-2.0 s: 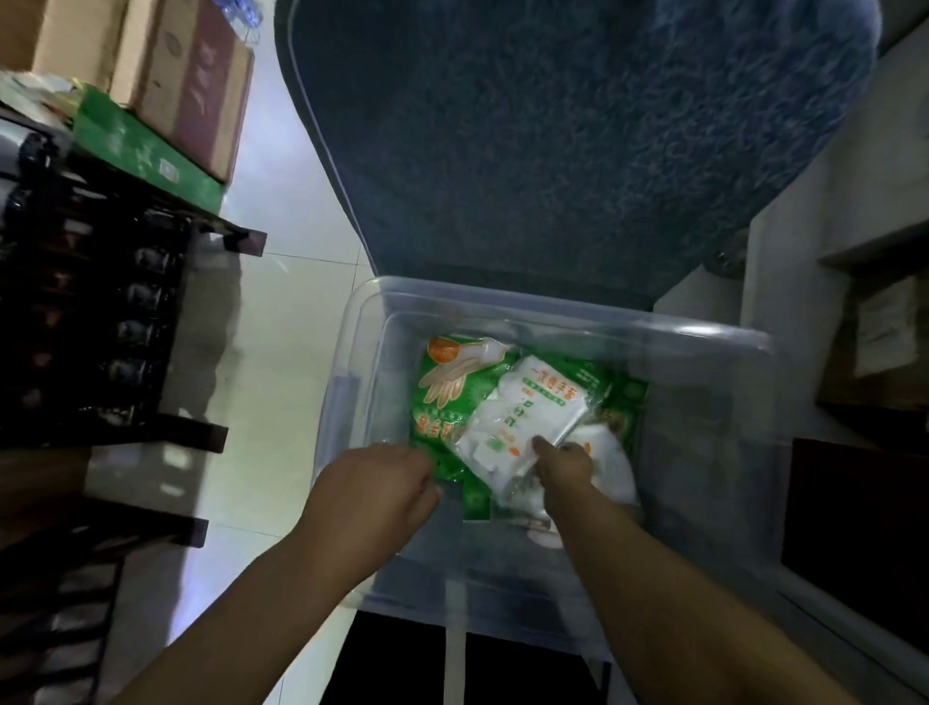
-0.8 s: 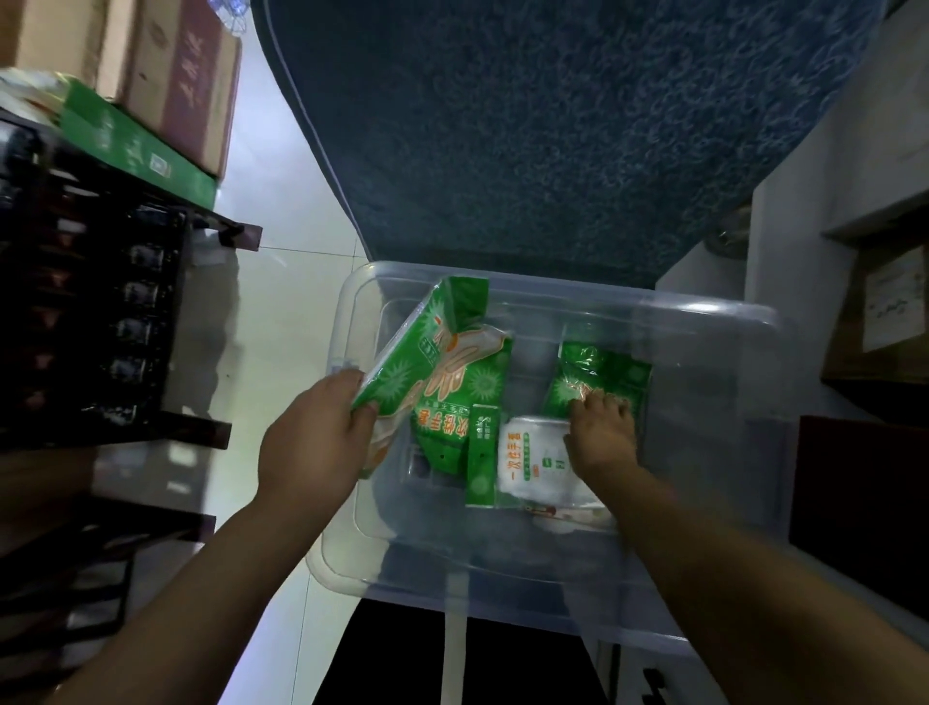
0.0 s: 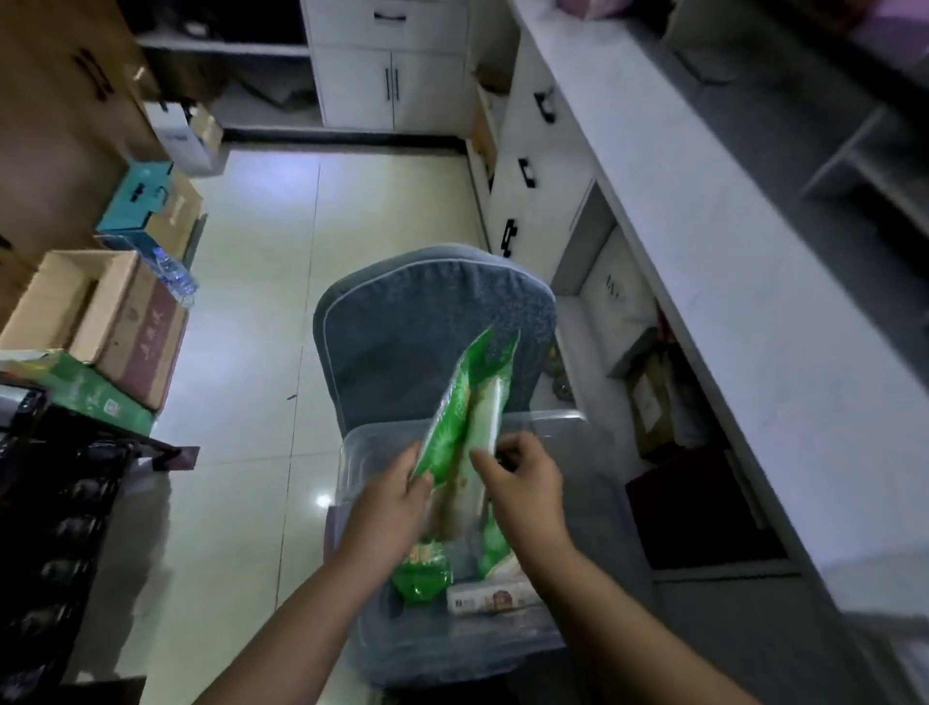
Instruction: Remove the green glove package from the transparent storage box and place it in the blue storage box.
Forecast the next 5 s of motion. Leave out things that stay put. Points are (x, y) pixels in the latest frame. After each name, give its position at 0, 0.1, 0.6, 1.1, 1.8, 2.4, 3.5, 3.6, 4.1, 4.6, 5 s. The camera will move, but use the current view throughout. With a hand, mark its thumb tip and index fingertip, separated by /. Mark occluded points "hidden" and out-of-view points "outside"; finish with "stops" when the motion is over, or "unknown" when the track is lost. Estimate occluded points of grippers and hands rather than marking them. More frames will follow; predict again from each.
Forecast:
green glove package: (447, 429) (453, 422) (632, 455) outside outside hidden outside outside outside outside outside
green glove package: (483, 433) (473, 425) hidden hidden hidden hidden hidden hidden hidden hidden outside
left hand: (429, 471)/(442, 442) (434, 469)/(455, 448) (612, 520)/(609, 483) outside outside outside outside outside outside outside outside
right hand: (473, 450)/(486, 456) (469, 447)/(461, 453) (662, 545)/(678, 496) outside unknown

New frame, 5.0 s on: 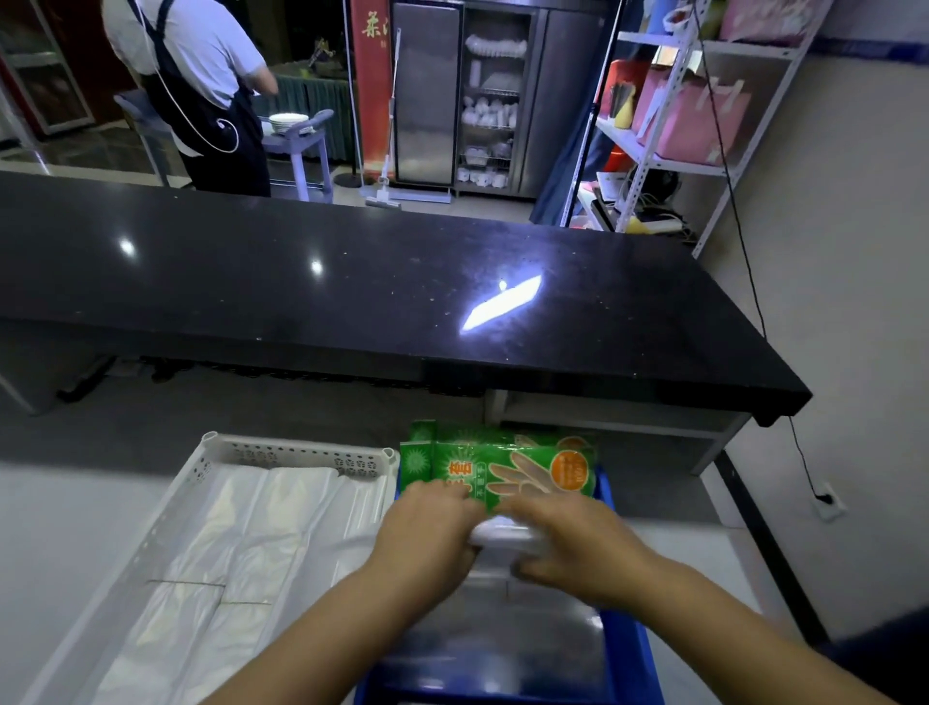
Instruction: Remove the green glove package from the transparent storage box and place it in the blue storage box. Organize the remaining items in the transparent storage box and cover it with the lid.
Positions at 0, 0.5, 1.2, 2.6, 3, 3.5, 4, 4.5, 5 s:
bundle of clear plastic bags: (491, 535) (499, 528) (504, 537) (496, 542) (492, 560) stops
left hand: (478, 528)/(473, 514) (448, 518)/(452, 510) (472, 515)/(475, 509) (420, 524)/(432, 505) (293, 591)/(316, 566) outside unknown
right hand: (508, 564)/(491, 514) (559, 529)/(532, 508) (539, 530)/(529, 519) (574, 530)/(534, 497) (495, 527)/(481, 527) outside outside outside outside

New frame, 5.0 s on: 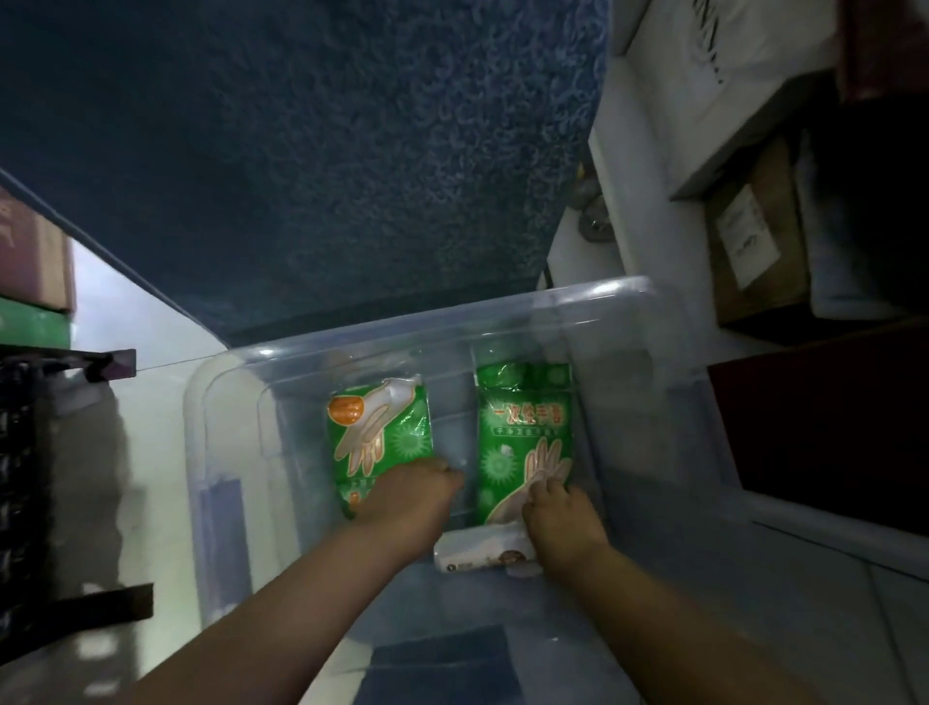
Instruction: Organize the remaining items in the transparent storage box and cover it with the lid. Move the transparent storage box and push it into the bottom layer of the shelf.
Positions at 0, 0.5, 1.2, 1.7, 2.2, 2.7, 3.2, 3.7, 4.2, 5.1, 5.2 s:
transparent storage box: (464, 501) (464, 501) (464, 501) (478, 513) (430, 504) (428, 595) outside hidden hidden hidden hidden
green glove package: (380, 443) (377, 451) (387, 482) (395, 498) (382, 483) (370, 529) outside outside outside outside outside
green glove package: (524, 440) (500, 447) (490, 457) (505, 451) (482, 443) (480, 549) outside hidden hidden hidden hidden
white labeled roll: (491, 548) (554, 478) (552, 427) (605, 431) (580, 430) (592, 537) outside hidden hidden hidden hidden
left hand: (431, 498)/(454, 481) (443, 475)/(484, 438) (400, 503)/(415, 435) (420, 350)/(457, 295) (394, 336)/(425, 305) (411, 401)/(408, 377) outside unknown
right hand: (523, 540)/(534, 496) (606, 500)/(601, 492) (575, 470)/(586, 456) (627, 551)/(625, 556) (551, 693)/(576, 679) outside outside unknown

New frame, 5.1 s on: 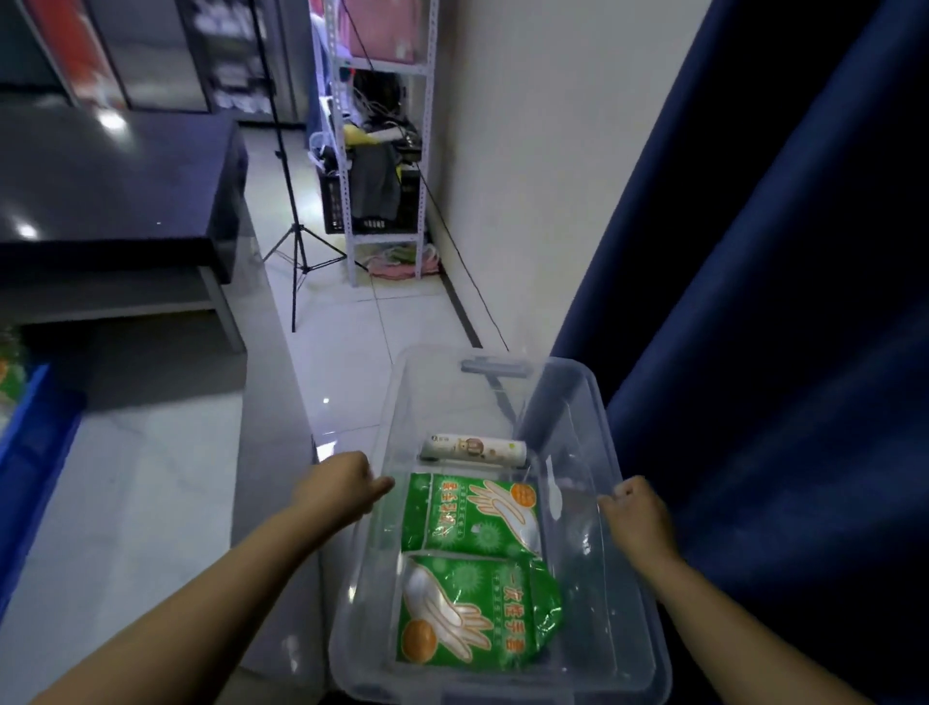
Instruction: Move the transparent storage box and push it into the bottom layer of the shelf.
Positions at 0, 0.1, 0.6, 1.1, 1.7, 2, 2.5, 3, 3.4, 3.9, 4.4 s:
transparent storage box: (498, 526) (490, 494) (434, 344) (403, 264) (359, 200) (330, 179) (289, 154) (204, 128) (125, 113) (109, 86) (150, 64)
green glove package: (476, 612) (475, 568) (427, 380) (400, 285) (370, 213) (339, 192) (295, 162) (218, 137) (134, 122) (104, 91) (143, 66)
green glove package: (472, 515) (465, 484) (416, 343) (386, 266) (347, 203) (321, 182) (279, 155) (192, 129) (111, 115) (96, 85) (143, 62)
white labeled roll: (475, 449) (463, 423) (410, 304) (377, 236) (331, 181) (307, 164) (266, 139) (172, 114) (93, 101) (91, 70) (141, 54)
left hand: (390, 476)/(363, 499) (382, 451)/(360, 475) (351, 326)/(341, 340) (329, 259)/(325, 265) (297, 205)/(297, 211) (273, 178)/(272, 181) (234, 161)/(231, 159) (148, 134)/(147, 135) (62, 115)/(59, 117) (50, 84)/(43, 83) (107, 64)/(100, 62)
right hand: (601, 499)/(616, 505) (583, 461)/(594, 465) (500, 320)/(509, 318) (458, 246)/(464, 245) (396, 186)/(402, 182) (369, 166)/(374, 168) (323, 142)/(327, 141) (233, 116)/(238, 116) (162, 105)/(169, 106) (156, 83)/(160, 84) (192, 65)/(192, 61)

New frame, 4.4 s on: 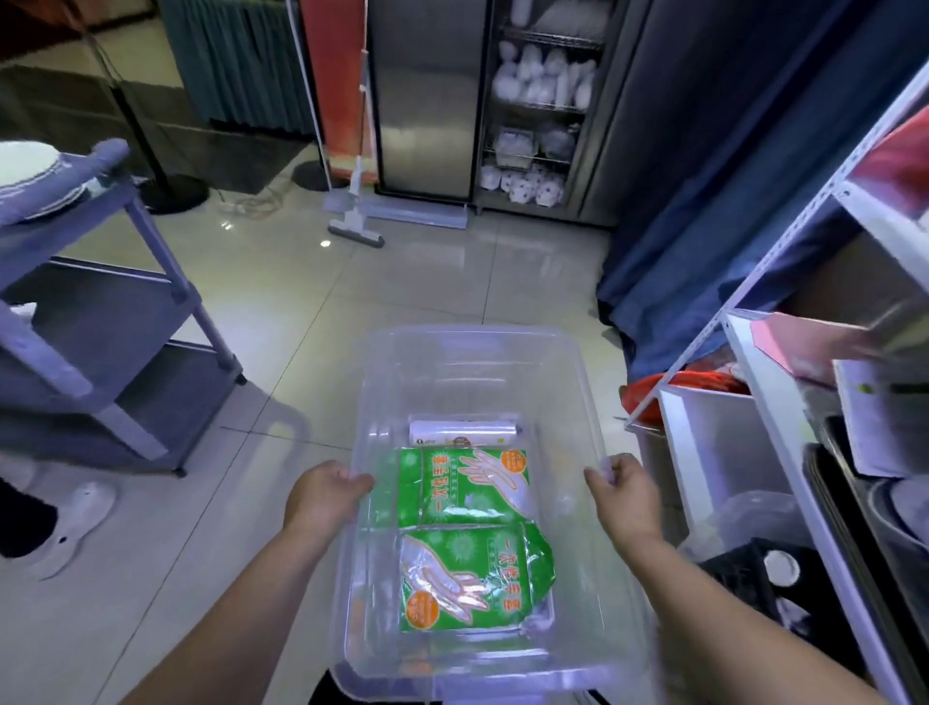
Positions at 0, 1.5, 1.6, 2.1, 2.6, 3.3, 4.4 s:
transparent storage box: (486, 512) (585, 377) (582, 384) (574, 411) (581, 418) (589, 414) (589, 414)
transparent box lid: (755, 531) (755, 531) (755, 531) (755, 531) (755, 531) (755, 531) (693, 427)
green glove package: (473, 577) (577, 391) (574, 399) (570, 425) (579, 436) (585, 445) (585, 445)
green glove package: (464, 486) (564, 408) (562, 414) (558, 434) (561, 440) (568, 444) (568, 444)
white labeled roll: (463, 433) (584, 363) (581, 371) (572, 396) (569, 401) (570, 409) (570, 409)
left hand: (368, 477)/(353, 493) (539, 354)/(534, 357) (537, 364)/(532, 366) (533, 397)/(529, 400) (540, 420)/(538, 420) (613, 390)/(619, 389) (633, 364)/(645, 366)
right hand: (590, 473)/(602, 480) (637, 395)/(641, 396) (630, 402)/(635, 403) (620, 425)/(624, 425) (627, 436)/(632, 434) (696, 440)/(697, 432) (648, 417)/(655, 420)

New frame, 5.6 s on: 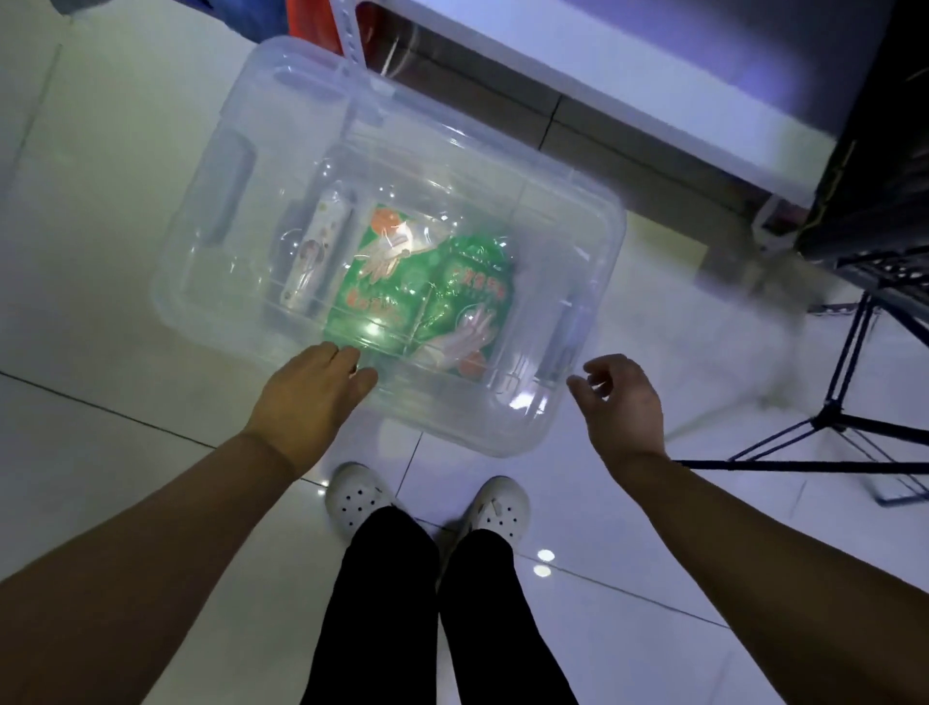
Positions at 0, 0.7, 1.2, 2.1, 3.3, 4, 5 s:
transparent storage box: (392, 259) (392, 259) (392, 259) (434, 257) (923, 10) outside outside
transparent box lid: (392, 244) (397, 251) (437, 250) (434, 253) (787, 87) outside outside
green glove package: (464, 305) (464, 305) (464, 305) (489, 277) (842, 168) (891, 81) hidden
green glove package: (385, 279) (385, 279) (385, 279) (407, 279) (506, 197) (592, 103) outside
white labeled roll: (315, 250) (315, 250) (315, 250) (340, 253) (428, 53) outside hidden
left hand: (311, 421)/(337, 396) (320, 422)/(342, 402) (283, 291)/(260, 247) (255, 232)/(242, 217) outside outside outside
right hand: (571, 379)/(584, 372) (544, 354)/(565, 359) (609, 314)/(620, 316) (603, 309)/(609, 331) outside outside outside

